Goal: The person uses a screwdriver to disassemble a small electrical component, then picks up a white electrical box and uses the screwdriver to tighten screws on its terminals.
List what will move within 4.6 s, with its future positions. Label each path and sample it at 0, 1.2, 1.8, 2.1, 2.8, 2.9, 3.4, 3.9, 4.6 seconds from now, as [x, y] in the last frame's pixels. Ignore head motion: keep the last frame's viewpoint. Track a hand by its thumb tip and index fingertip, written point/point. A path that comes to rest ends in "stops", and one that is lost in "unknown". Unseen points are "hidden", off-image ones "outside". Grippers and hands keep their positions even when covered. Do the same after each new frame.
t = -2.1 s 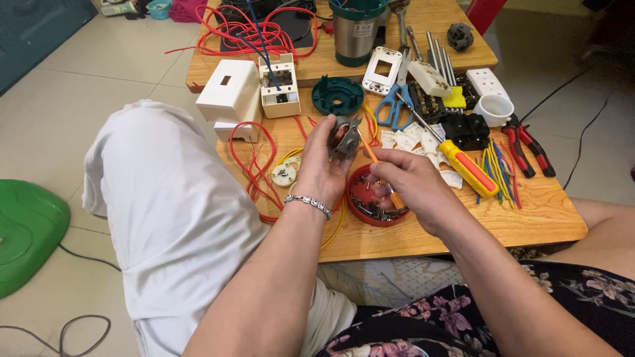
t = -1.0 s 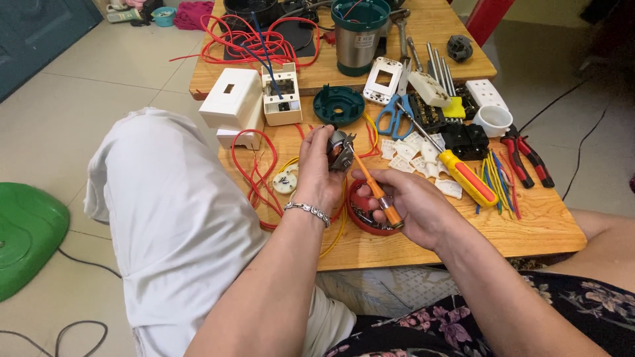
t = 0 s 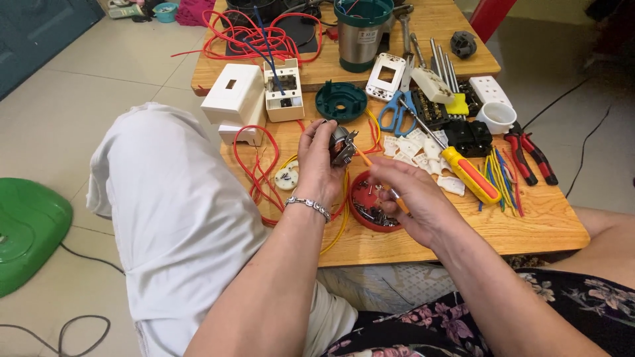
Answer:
orange screwdriver: [381, 177] [381, 178] [379, 181] [378, 180] [379, 182] [377, 183] [376, 185] [400, 161] [397, 159]
grey motor stator with copper coils: [339, 146] [338, 145] [339, 145] [339, 145] [340, 145] [340, 146] [340, 145] [348, 142] [360, 147]
motor rotor with shaft and metal bracket: [345, 148] [344, 148] [345, 148] [345, 148] [346, 148] [346, 149] [346, 149] [353, 151] [365, 156]
metal motor end bracket with brush holders: hidden hidden hidden hidden hidden hidden hidden [333, 125] [347, 132]
left hand: [334, 119]/[322, 121] [334, 117]/[322, 119] [334, 118]/[322, 120] [334, 118]/[321, 120] [337, 119]/[323, 119] [337, 119]/[323, 120] [337, 120]/[324, 119] [351, 120]/[336, 113] [369, 131]/[353, 119]
right hand: [368, 167]/[370, 161] [368, 173]/[369, 163] [375, 167]/[366, 169] [373, 163]/[362, 169] [362, 178]/[365, 167] [371, 164]/[358, 170] [370, 170]/[360, 174] [378, 158]/[378, 159] [373, 158]/[377, 160]

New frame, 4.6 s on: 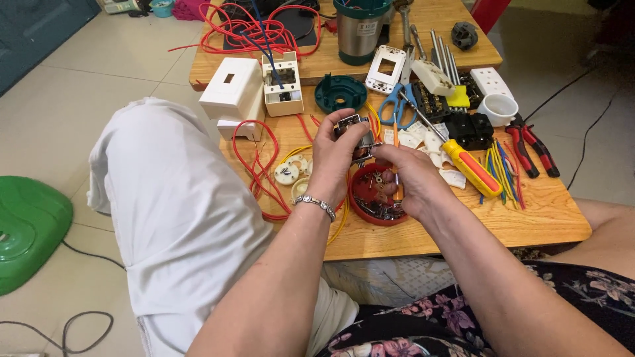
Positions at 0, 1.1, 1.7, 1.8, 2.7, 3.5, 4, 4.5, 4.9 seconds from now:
orange screwdriver: [397, 151] [392, 149] [403, 157] [403, 164] [383, 175] [396, 156] [397, 154] [403, 156] [405, 157]
grey motor stator with copper coils: [359, 139] [355, 143] [333, 140] [332, 140] [332, 143] [358, 134] [364, 133] [373, 142] [375, 143]
motor rotor with shaft and metal bracket: [364, 149] [360, 151] [339, 143] [338, 144] [338, 147] [364, 142] [369, 141] [374, 149] [375, 150]
metal motor end bracket with brush holders: [346, 124] [341, 128] hidden hidden hidden [341, 122] [347, 122] [362, 125] [368, 123]
long metal screw: [375, 145] [373, 144] [381, 161] [382, 169] hidden hidden hidden hidden hidden
left hand: [368, 123]/[352, 111] [359, 122]/[345, 116] [323, 117]/[318, 122] [321, 118]/[317, 125] [319, 121]/[317, 130] [354, 112]/[341, 113] [364, 115]/[348, 113] [354, 118]/[354, 117] [358, 117]/[357, 111]
right hand: [372, 150]/[376, 153] [370, 158]/[374, 159] [387, 169]/[389, 172] [386, 174]/[394, 179] [372, 187]/[374, 192] [364, 144]/[372, 152] [369, 137]/[372, 143] [377, 144]/[380, 141] [379, 147]/[381, 145]

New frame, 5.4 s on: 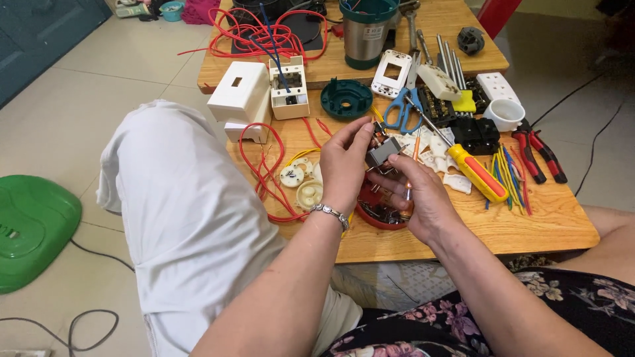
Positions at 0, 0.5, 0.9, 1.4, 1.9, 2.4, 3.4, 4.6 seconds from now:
metal motor end bracket with brush holders: [378, 130] [380, 130] [371, 132] [337, 121] [318, 116] [313, 119] [296, 125] [295, 150]
left hand: [369, 126]/[366, 119] [372, 128]/[373, 119] [368, 131]/[364, 121] [346, 124]/[333, 114] [311, 118]/[313, 119] [309, 122]/[310, 120] [288, 130]/[293, 130] [280, 149]/[284, 142]
right hand: [390, 153]/[391, 156] [393, 153]/[396, 161] [390, 159]/[391, 160] [393, 155]/[395, 161] [396, 153]/[404, 162] stops

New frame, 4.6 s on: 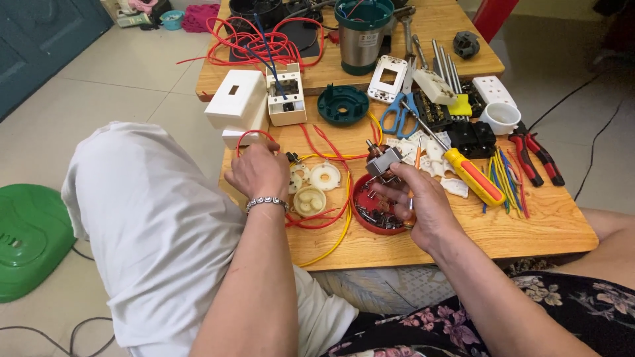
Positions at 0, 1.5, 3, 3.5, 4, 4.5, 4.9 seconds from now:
grey motor stator with copper coils: [384, 161] [380, 156] [342, 136] [341, 134] [341, 135] [341, 134] [337, 132]
motor rotor with shaft and metal bracket: [378, 155] hidden [388, 164] stops
left hand: [275, 157]/[279, 149] [396, 174]/[379, 136] [337, 116]/[345, 128] [331, 113]/[340, 129] [333, 114]/[341, 132] [333, 114]/[341, 131] [322, 111]/[340, 132]

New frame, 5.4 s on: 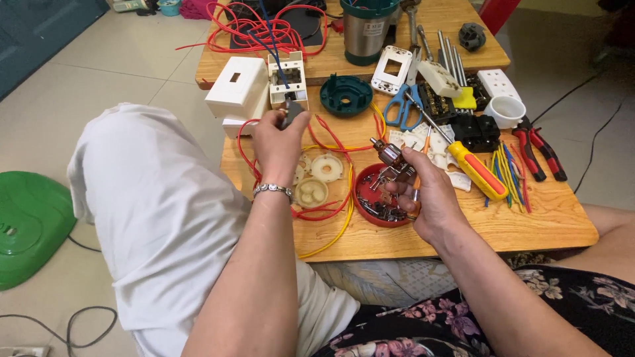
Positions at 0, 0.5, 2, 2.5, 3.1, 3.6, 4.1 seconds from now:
grey motor stator with copper coils: [291, 112] [306, 130] [306, 136] stops
motor rotor with shaft and metal bracket: [390, 155] [393, 153] [393, 146] [382, 141] [320, 135] [253, 137] hidden
left hand: [310, 113]/[290, 114] [313, 147]/[306, 137] [390, 135]/[382, 127] [369, 131]/[366, 129] [322, 112]/[311, 110] [266, 134]/[258, 130] [267, 137]/[261, 139]
right hand: [406, 148]/[397, 158] [408, 147]/[400, 157] [409, 140]/[401, 141] [399, 149]/[400, 145] [393, 148]/[390, 143] stops

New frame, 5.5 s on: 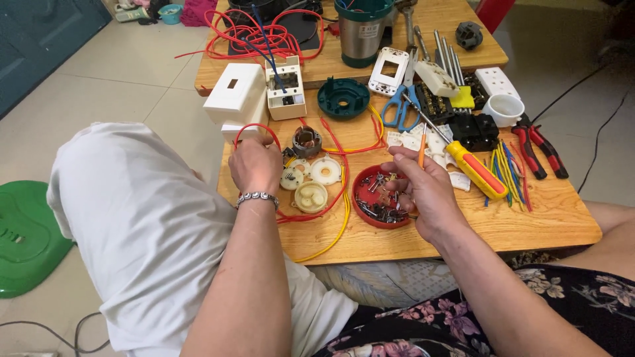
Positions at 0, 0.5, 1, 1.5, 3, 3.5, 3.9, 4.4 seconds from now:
orange screwdriver: [420, 163] [427, 161] [430, 153] [425, 146] [432, 145] [438, 159] [445, 166] [446, 172]
white electrical box with blue wires: [285, 88] [285, 88] [285, 88] [286, 68] [351, 61] [433, 110] [448, 116] [448, 122]
left hand: [271, 147]/[273, 142] [276, 137]/[276, 130] [277, 115]/[277, 101] [278, 108]/[284, 89] [349, 96]/[338, 89] [408, 144]/[399, 133] [344, 128]/[343, 113] [258, 106]/[214, 96]
right hand: [399, 156]/[394, 148] [404, 154]/[400, 147] [404, 150]/[400, 142] [401, 145]/[395, 139] [409, 138]/[404, 136] [447, 115]/[431, 123] [468, 108]/[440, 122] [473, 117]/[438, 130]

